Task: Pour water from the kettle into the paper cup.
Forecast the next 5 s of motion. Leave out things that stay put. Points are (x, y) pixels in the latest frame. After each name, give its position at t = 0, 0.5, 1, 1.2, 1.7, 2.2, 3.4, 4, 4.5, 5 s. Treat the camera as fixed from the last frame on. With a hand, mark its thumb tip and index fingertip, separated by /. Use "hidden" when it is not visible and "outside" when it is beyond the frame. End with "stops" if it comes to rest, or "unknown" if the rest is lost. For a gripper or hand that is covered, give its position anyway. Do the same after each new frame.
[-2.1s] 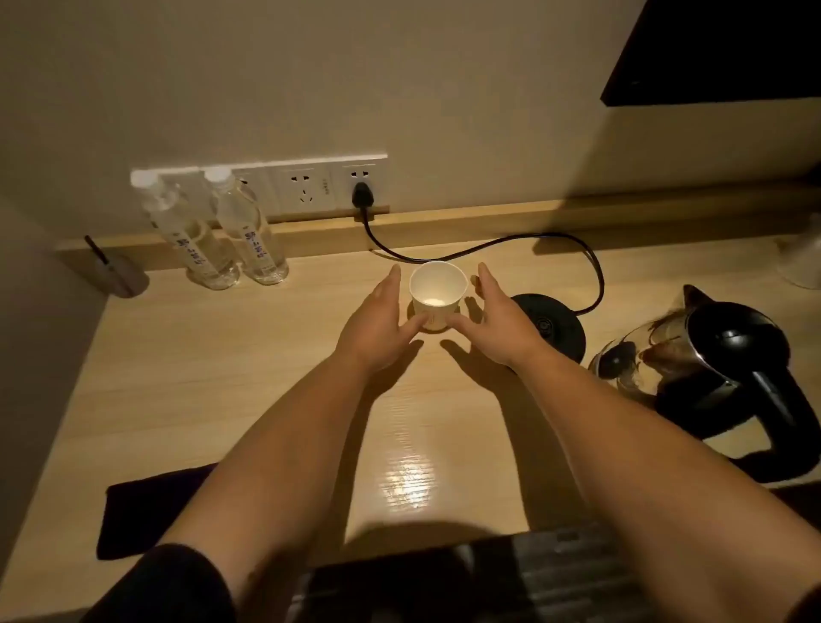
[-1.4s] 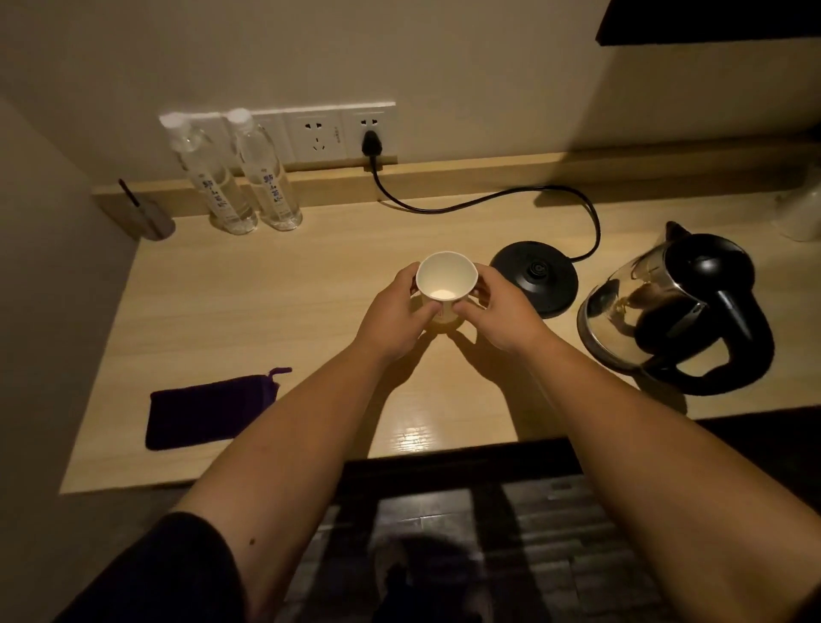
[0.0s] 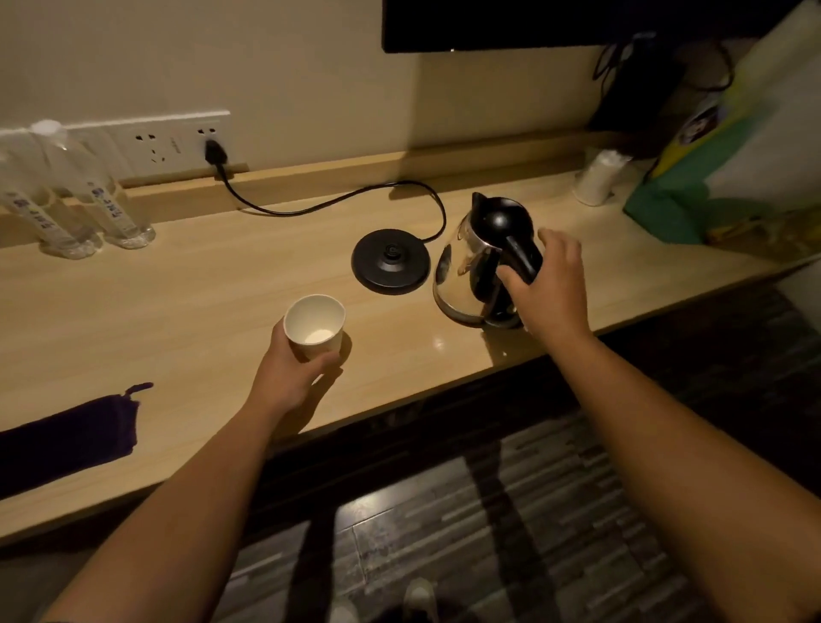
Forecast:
steel kettle with black handle: (485, 263) (482, 265) (423, 288) (411, 306) (417, 304) (418, 294) (416, 290) (418, 288) (420, 289) (419, 306)
right hand: (501, 268)/(537, 232) (507, 273)/(522, 267) (457, 270)/(465, 250) (424, 286)/(427, 258) (393, 283)/(393, 255) (360, 272)/(371, 250) (343, 266)/(352, 245) (339, 264)/(350, 243) (340, 264)/(353, 244) (434, 280)/(434, 260)

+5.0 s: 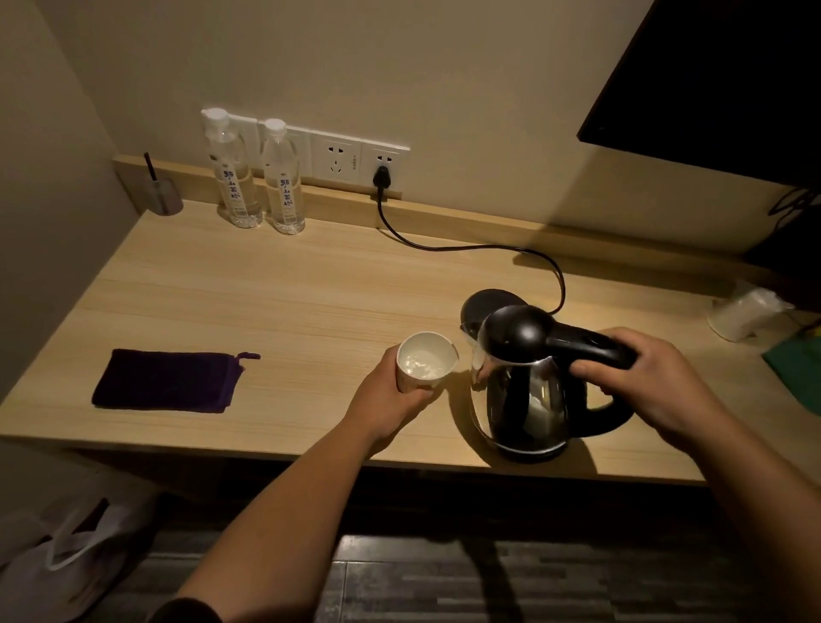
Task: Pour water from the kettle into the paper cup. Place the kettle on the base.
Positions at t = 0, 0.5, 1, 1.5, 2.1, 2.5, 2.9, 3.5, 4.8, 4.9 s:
white paper cup: (425, 361) (424, 362) (422, 361) (427, 362) (400, 273) (385, 247) stops
steel kettle with black handle: (529, 383) (616, 370) (615, 368) (613, 373) (613, 373) (613, 373) (613, 373) (613, 373) (592, 355) (585, 338)
left hand: (437, 389)/(415, 344) (435, 391)/(414, 348) (433, 391)/(412, 347) (428, 390)/(406, 343) (385, 292)/(388, 259) (376, 264)/(374, 237) (378, 267)/(373, 238) (396, 354)/(382, 323) (398, 364)/(380, 332) (399, 363)/(382, 330)
right hand: (571, 369)/(576, 349) (668, 386)/(682, 381) (661, 385)/(702, 372) (434, 394)/(453, 352) (403, 292)/(413, 263) (385, 262)/(398, 235) (382, 266)/(399, 236) (441, 304)/(444, 274) (658, 365)/(682, 360) (652, 349)/(676, 343)

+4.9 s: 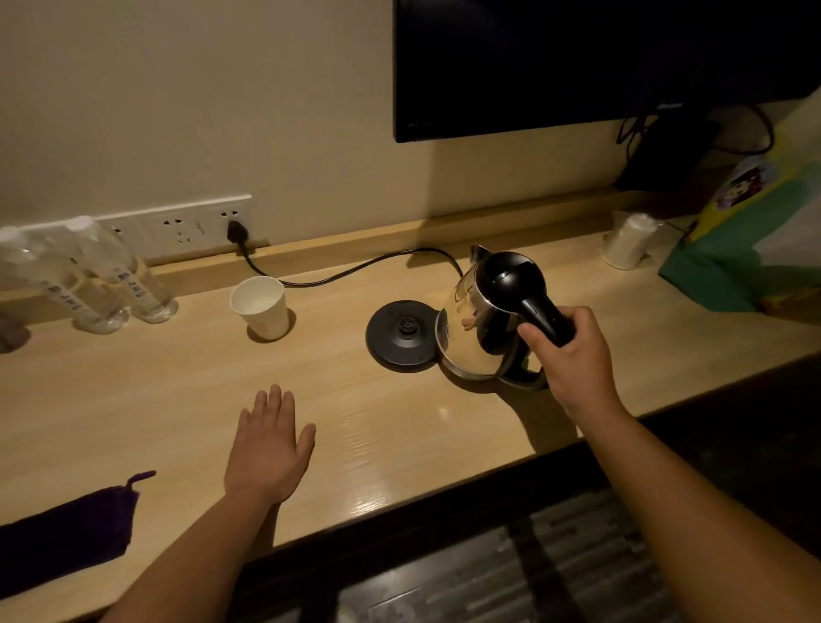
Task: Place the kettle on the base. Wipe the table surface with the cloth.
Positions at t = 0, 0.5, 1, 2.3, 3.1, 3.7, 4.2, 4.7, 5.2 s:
steel kettle with black handle: (493, 319) (419, 301) (414, 302) (411, 311) stops
purple cloth: (64, 538) (64, 538) (64, 538) (64, 538) (60, 538) (59, 513) (29, 390) (91, 610) (90, 351)
left hand: (307, 421)/(284, 390) (307, 422)/(283, 390) (306, 421)/(282, 389) (238, 467)/(200, 430) outside outside outside outside outside
right hand: (524, 328)/(546, 312) (440, 299)/(460, 282) (429, 296)/(449, 280) (319, 439)/(329, 377) outside outside outside outside (51, 376)/(29, 360)

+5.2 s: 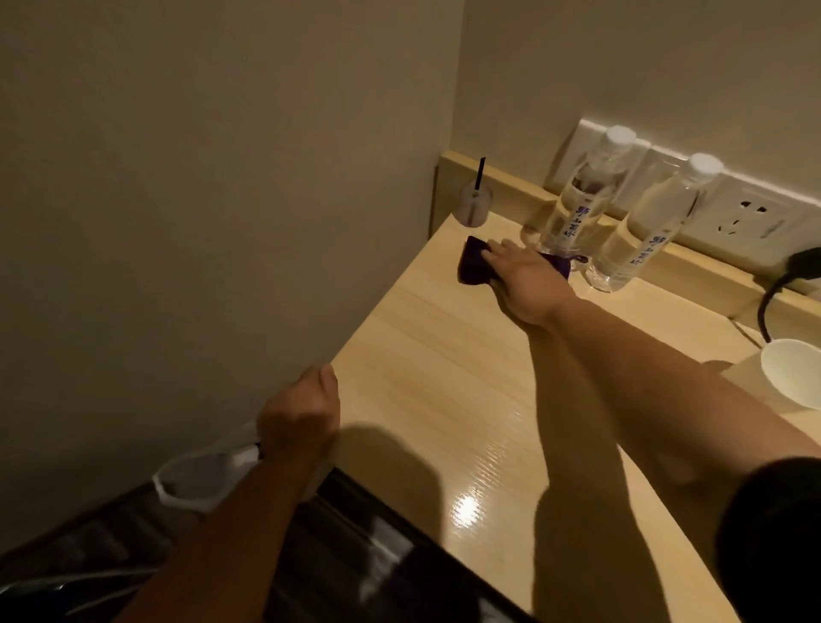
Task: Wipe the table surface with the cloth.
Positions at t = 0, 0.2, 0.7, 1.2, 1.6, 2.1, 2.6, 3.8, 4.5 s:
purple cloth: (513, 265) (520, 293) outside (621, 310) (649, 449) outside (772, 485) outside (523, 411)
left hand: (324, 364)/(318, 387) (324, 362)/(320, 389) (328, 363)/(312, 376) (408, 396)/(378, 363) (412, 399)/(379, 366) (411, 399)/(377, 367) (408, 398)/(376, 368) outside (443, 392)/(463, 379)
right hand: (496, 277)/(487, 249) (498, 313)/(490, 282) outside/(521, 604) (598, 318)/(587, 284) (619, 469)/(605, 425) outside (733, 499)/(718, 442) outside (572, 446)/(562, 431)

